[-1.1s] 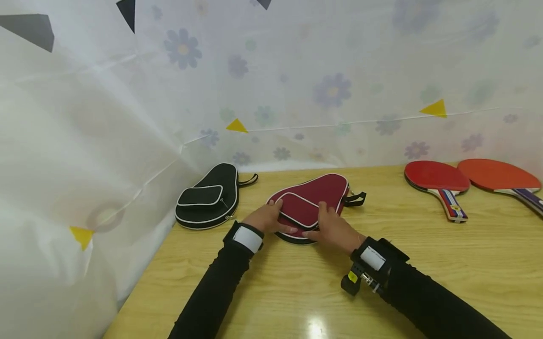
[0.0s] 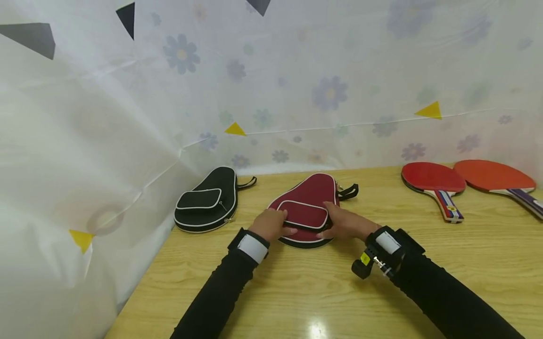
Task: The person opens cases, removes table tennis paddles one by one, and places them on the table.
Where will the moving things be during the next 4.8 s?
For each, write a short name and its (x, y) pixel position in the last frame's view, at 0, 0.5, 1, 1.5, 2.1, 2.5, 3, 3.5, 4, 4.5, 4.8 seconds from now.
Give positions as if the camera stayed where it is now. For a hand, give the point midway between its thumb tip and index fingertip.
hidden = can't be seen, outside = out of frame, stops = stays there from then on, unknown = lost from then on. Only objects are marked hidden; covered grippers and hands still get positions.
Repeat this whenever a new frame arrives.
maroon paddle case: (306, 207) (306, 207) (306, 207) (305, 206) (305, 207) (304, 208) (304, 207) (305, 199) stops
left hand: (295, 224) (294, 221) (294, 221) (296, 224) (299, 231) (301, 233) (302, 233) (301, 224) (301, 219) (324, 219) (324, 218)
right hand: (322, 219) (318, 220) (316, 221) (320, 218) (322, 215) (321, 217) (321, 224) (319, 215) (319, 213) (329, 209) (334, 210)

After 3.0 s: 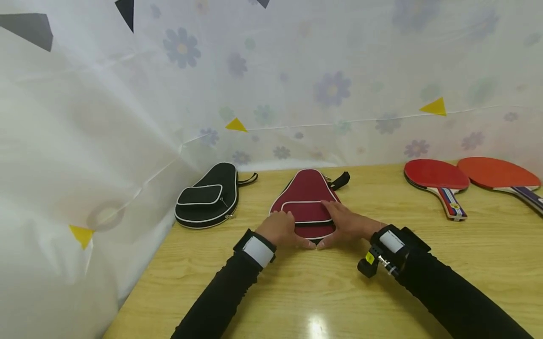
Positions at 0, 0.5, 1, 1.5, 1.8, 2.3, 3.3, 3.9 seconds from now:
maroon paddle case: (306, 204) (306, 197) (306, 194) (307, 193) (306, 194) (298, 194) (279, 194) hidden
left hand: (303, 230) (303, 222) (302, 216) (326, 216) (326, 216) (317, 216) (296, 215) unknown
right hand: (323, 221) (321, 212) (321, 211) (332, 206) (336, 208) stops

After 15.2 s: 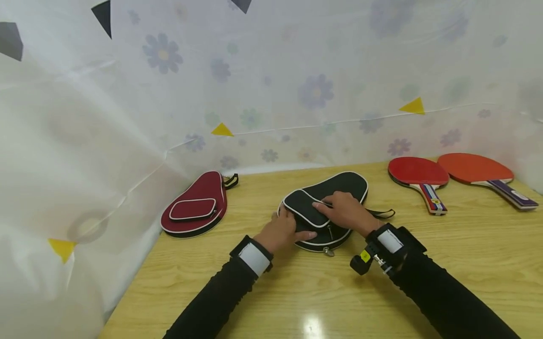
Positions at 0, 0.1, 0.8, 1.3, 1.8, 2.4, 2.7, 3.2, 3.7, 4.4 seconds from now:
left hand: (304, 219) (304, 218) (298, 212) (294, 209) (291, 204) (284, 203) (285, 231) (288, 241) (284, 242) unknown
right hand: (321, 207) (321, 210) (315, 210) (309, 205) (307, 204) (306, 201) stops

